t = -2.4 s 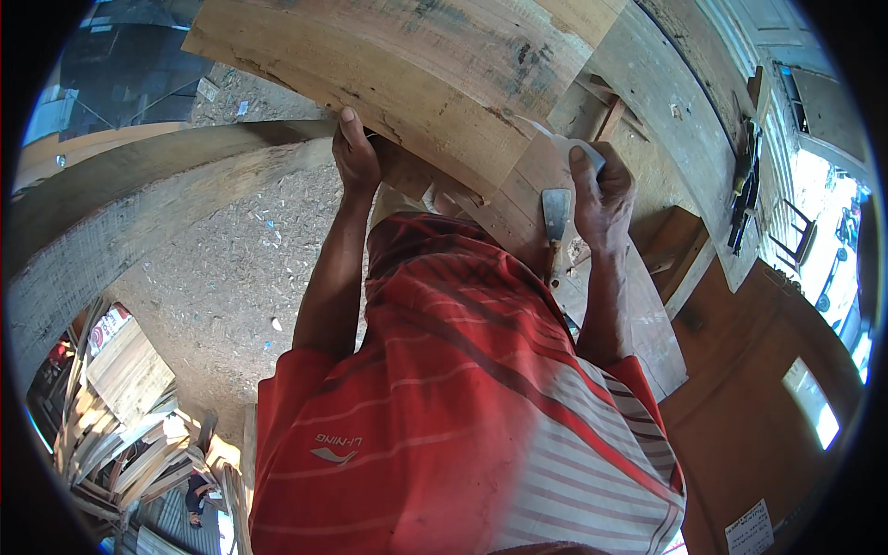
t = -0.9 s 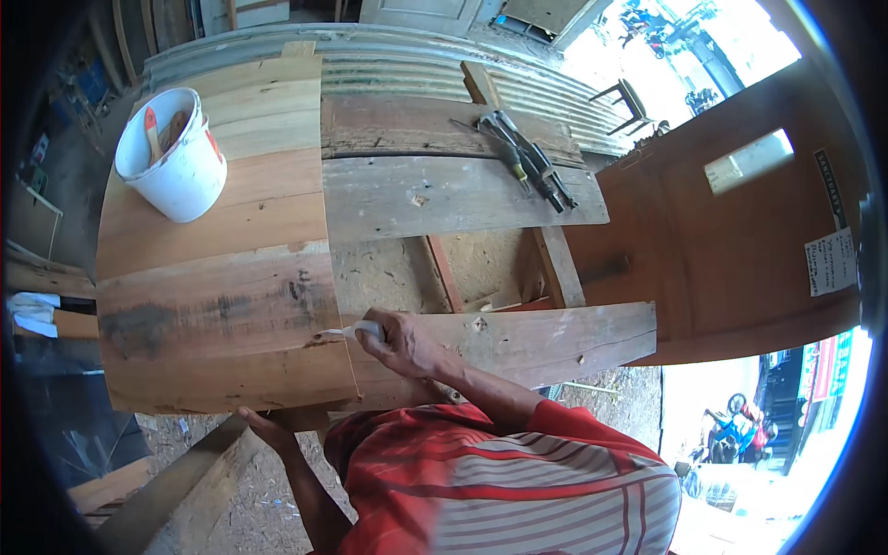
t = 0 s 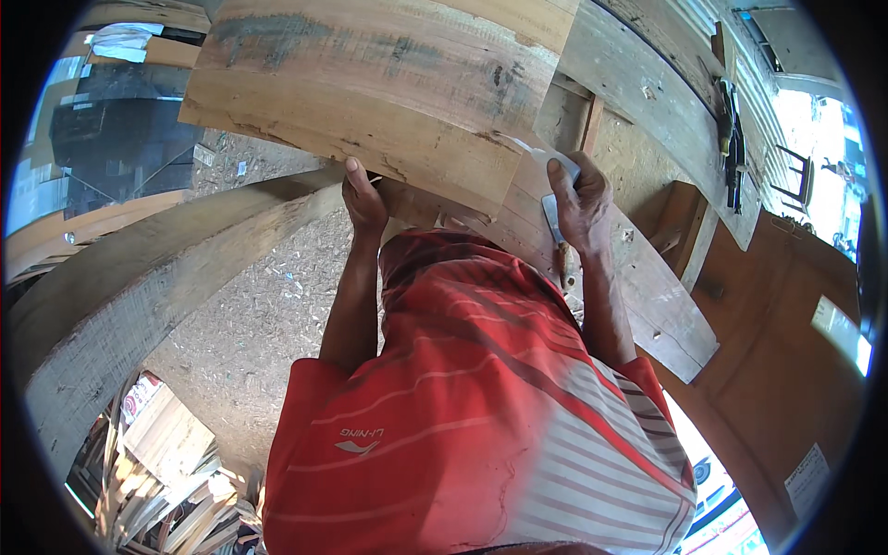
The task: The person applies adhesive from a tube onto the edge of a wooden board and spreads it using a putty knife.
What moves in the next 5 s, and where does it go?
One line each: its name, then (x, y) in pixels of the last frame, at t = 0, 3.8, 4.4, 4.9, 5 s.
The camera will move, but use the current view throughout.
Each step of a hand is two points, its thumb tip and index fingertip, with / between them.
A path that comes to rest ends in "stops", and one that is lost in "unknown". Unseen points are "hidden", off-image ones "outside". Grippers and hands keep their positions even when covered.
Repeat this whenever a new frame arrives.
small white glue bottle with long nozzle: (559, 165) (347, 107) stops
left hand: (346, 158)/(359, 143) (366, 104)/(358, 96) stops
right hand: (552, 163)/(553, 169) (524, 118)/(520, 115) (518, 141)/(521, 139) (530, 167)/(537, 151) (522, 177)/(536, 150)

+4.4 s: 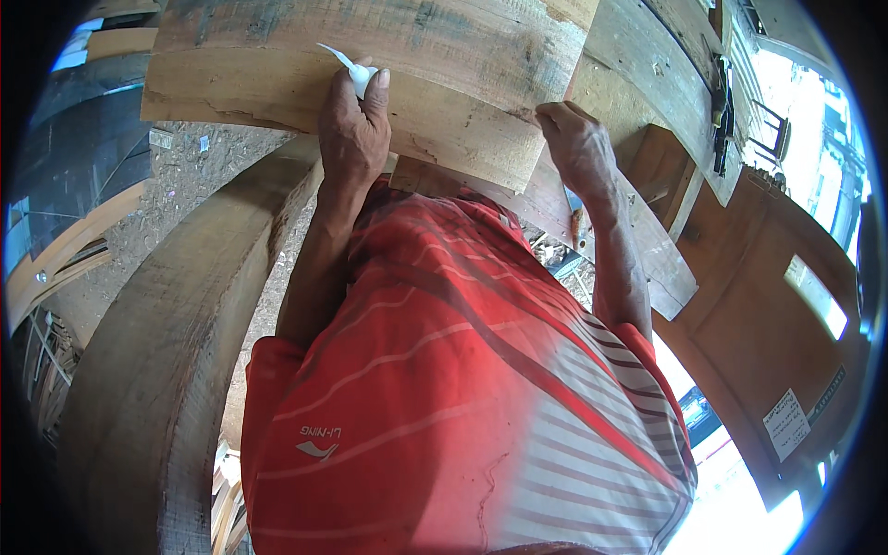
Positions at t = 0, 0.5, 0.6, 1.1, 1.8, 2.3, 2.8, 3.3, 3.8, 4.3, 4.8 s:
right hand: (542, 117)/(543, 114) (552, 143)/(557, 126) (542, 151)/(556, 124) (512, 157)/(544, 123) (510, 161)/(540, 126) (502, 145)/(533, 109) (537, 133)/(543, 110) (526, 133)/(542, 110) (524, 142)/(549, 112) (509, 142)/(533, 108) (498, 162)/(535, 128)

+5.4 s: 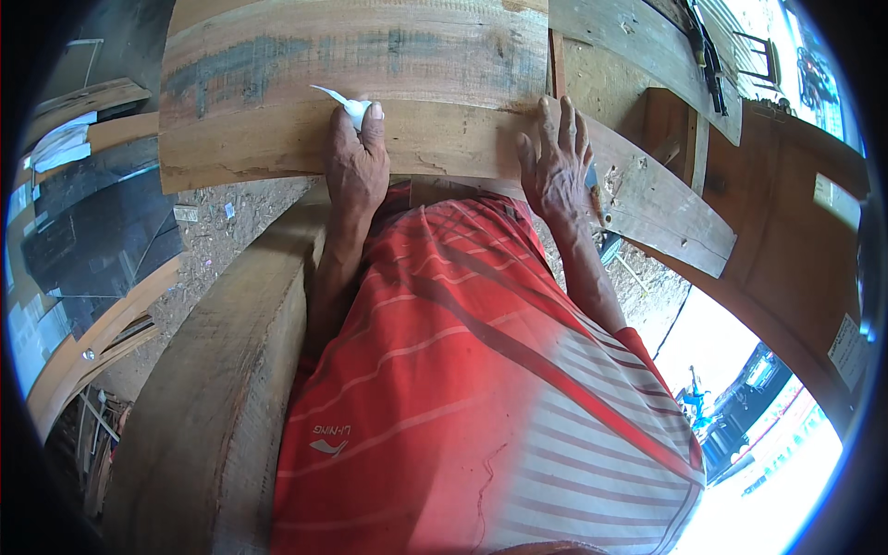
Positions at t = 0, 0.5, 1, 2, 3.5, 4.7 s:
small white glue bottle with long nozzle: (357, 111) (357, 111) (356, 111) (358, 109) (443, 131) (576, 214)
left hand: (377, 107)/(369, 108) (378, 108)/(367, 107) (378, 107)/(368, 109) (376, 106)/(365, 105) (447, 132)/(449, 109) (490, 192)/(489, 167)
right hand: (518, 142)/(542, 105) (521, 143)/(539, 108) (514, 160)/(533, 120) (525, 132)/(551, 94) (509, 171)/(521, 136) (577, 220)/(565, 206)

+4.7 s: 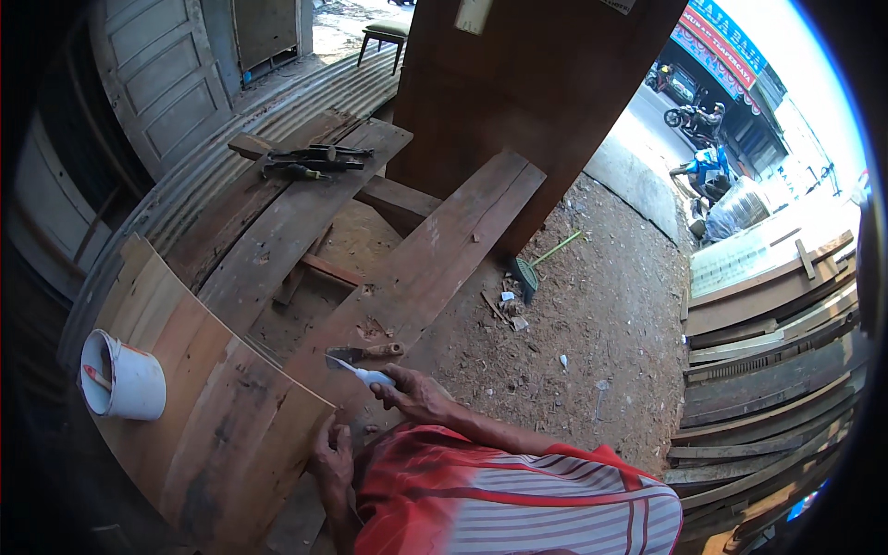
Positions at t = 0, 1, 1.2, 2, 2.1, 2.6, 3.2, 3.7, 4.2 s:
small white glue bottle with long nozzle: (376, 379) (339, 378) (336, 375) (331, 374) (331, 374) (332, 371) (337, 366) stops
left hand: (346, 429)/(334, 417) (331, 449)/(330, 448) stops
right hand: (373, 385)/(372, 381) (330, 380)/(338, 380) (327, 378)/(335, 379) (320, 377)/(333, 379) (320, 378)/(333, 379) (321, 375)/(334, 378) (327, 372)/(336, 371) stops

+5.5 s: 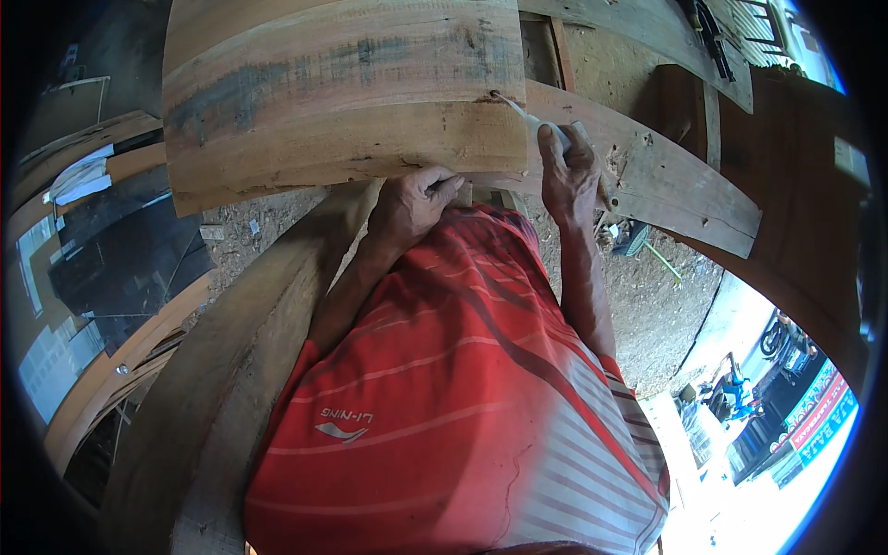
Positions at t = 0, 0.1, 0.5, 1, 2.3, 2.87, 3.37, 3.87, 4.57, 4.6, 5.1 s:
small white glue bottle with long nozzle: (549, 133) (554, 135) (547, 144) (575, 141) (550, 19) (547, 13) stops
left hand: (457, 184)/(454, 183) (457, 184)/(455, 183) (458, 185)/(454, 183) (444, 146)/(440, 133) (400, 47)/(381, 31) stops
right hand: (545, 126)/(543, 135) (549, 126)/(545, 136) (548, 137)/(535, 142) (579, 133)/(561, 139) (546, 12)/(542, 24) (539, 8)/(540, 18) stops

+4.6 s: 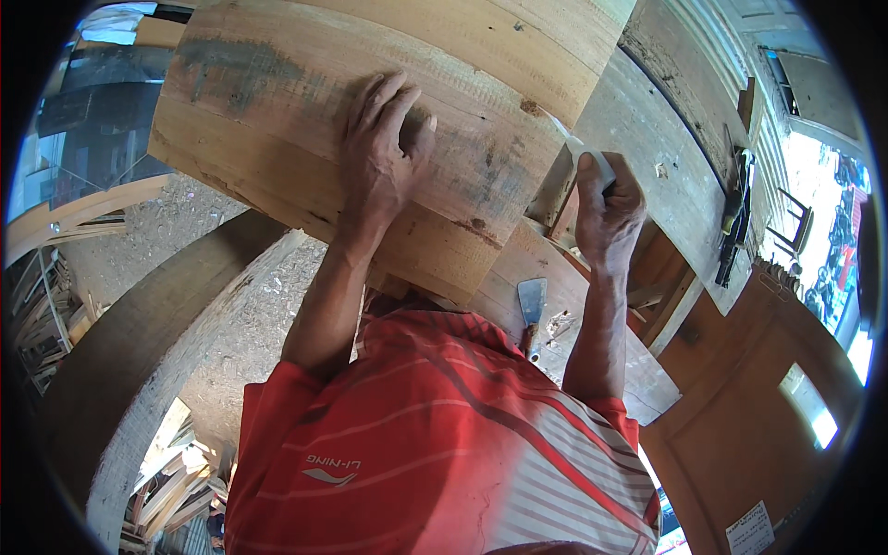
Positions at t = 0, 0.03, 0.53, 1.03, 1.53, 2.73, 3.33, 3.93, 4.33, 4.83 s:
small white glue bottle with long nozzle: (591, 164) (590, 163) (588, 165) (587, 159) (584, 152) (598, 162) (596, 160) (601, 164) (604, 166) (608, 170)
right hand: (584, 157)/(584, 168) (584, 157)/(584, 169) (582, 161)/(582, 168) (578, 152)/(579, 163) (576, 145)/(577, 157) (591, 154)/(590, 169) (590, 151)/(590, 165) (593, 155)/(593, 169) (596, 159)/(597, 173) (600, 161)/(601, 176)

